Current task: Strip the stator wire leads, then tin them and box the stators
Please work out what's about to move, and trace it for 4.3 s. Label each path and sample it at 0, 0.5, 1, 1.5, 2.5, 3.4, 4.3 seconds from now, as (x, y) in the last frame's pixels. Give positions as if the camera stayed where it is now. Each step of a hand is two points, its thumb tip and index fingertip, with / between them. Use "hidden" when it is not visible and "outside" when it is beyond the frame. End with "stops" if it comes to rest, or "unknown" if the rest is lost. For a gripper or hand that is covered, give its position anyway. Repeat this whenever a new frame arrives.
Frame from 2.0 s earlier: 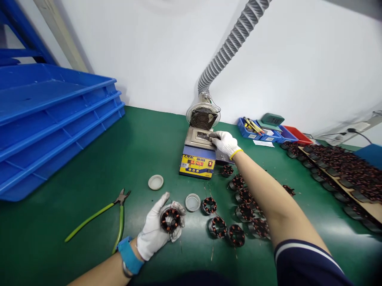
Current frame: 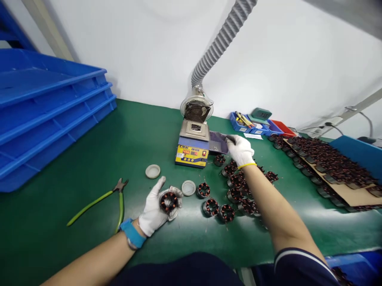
flat metal scraper: (226, 137) (201, 141) stops
copper-wound stator: (169, 203) (160, 204) (186, 236) (197, 222) (199, 196) (185, 192) (197, 120)
left hand: (166, 178)/(174, 190) (152, 175)/(171, 192) (168, 202)/(173, 191) (160, 271)/(159, 275) (173, 181)/(172, 176) (165, 175)/(167, 175) (168, 174)/(169, 173)
right hand: (227, 141)/(225, 137) (193, 176)/(189, 159) (180, 249)/(183, 218) (192, 227)/(197, 206) (200, 199)/(203, 182) (191, 188)/(191, 178) (204, 116)/(206, 113)

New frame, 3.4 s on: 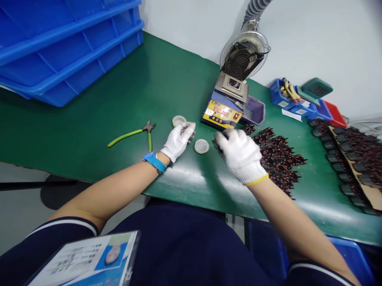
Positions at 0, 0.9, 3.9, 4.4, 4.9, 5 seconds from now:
copper-wound stator: (220, 141) (260, 53) hidden (371, 283) hidden hidden
copper-wound stator: (226, 151) (226, 151) (226, 151) (230, 147) (198, 162) (197, 159)
right hand: (219, 144)/(219, 136) (259, 60)/(260, 59) unknown

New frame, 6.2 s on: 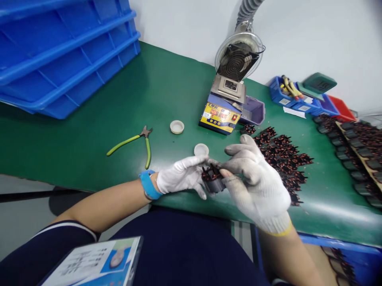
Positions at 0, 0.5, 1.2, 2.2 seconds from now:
copper-wound stator: (213, 179) (216, 174) (218, 182) (223, 161)
left hand: (207, 155)/(216, 168) (219, 172)/(216, 165) (209, 161)/(206, 160) (176, 122)/(178, 131)

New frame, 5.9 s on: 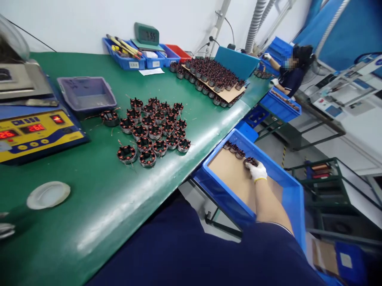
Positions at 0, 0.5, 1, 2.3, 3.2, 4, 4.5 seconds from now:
copper-wound stator: (127, 154) (127, 154) (117, 164) outside (69, 216) (78, 226) (100, 208)
right hand: (246, 163)/(252, 162) (181, 157)/(184, 134) (106, 174)/(109, 170) unknown

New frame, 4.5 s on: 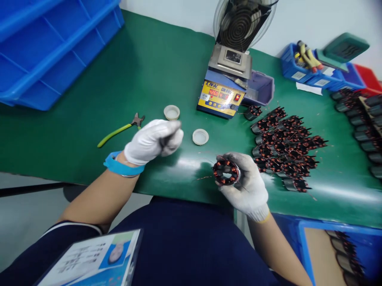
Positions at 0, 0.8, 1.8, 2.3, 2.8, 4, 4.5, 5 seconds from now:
copper-wound stator: (226, 172) (225, 153) (209, 129) (230, 79) (255, 20) (365, 198) outside outside
left hand: (188, 134)/(173, 151) (180, 110)/(178, 120) (185, 115)/(183, 123) (189, 116)/(187, 123) (190, 115)/(188, 122) unknown
right hand: (219, 182)/(227, 158) (222, 162)/(225, 139) (211, 131)/(207, 125) unknown

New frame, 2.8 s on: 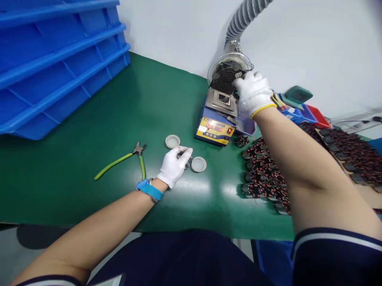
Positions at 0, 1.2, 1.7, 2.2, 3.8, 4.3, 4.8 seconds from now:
copper-wound stator: (240, 82) (340, 221) outside outside stops
copper-wound stator: (249, 191) (249, 191) (249, 191) (249, 191) (202, 197) (193, 188) (207, 188)
right hand: (233, 92)/(239, 85) (330, 217)/(336, 210) outside (350, 260)/outside (227, 204)/(226, 208) (225, 211)/(223, 208) (222, 211)/(232, 192)

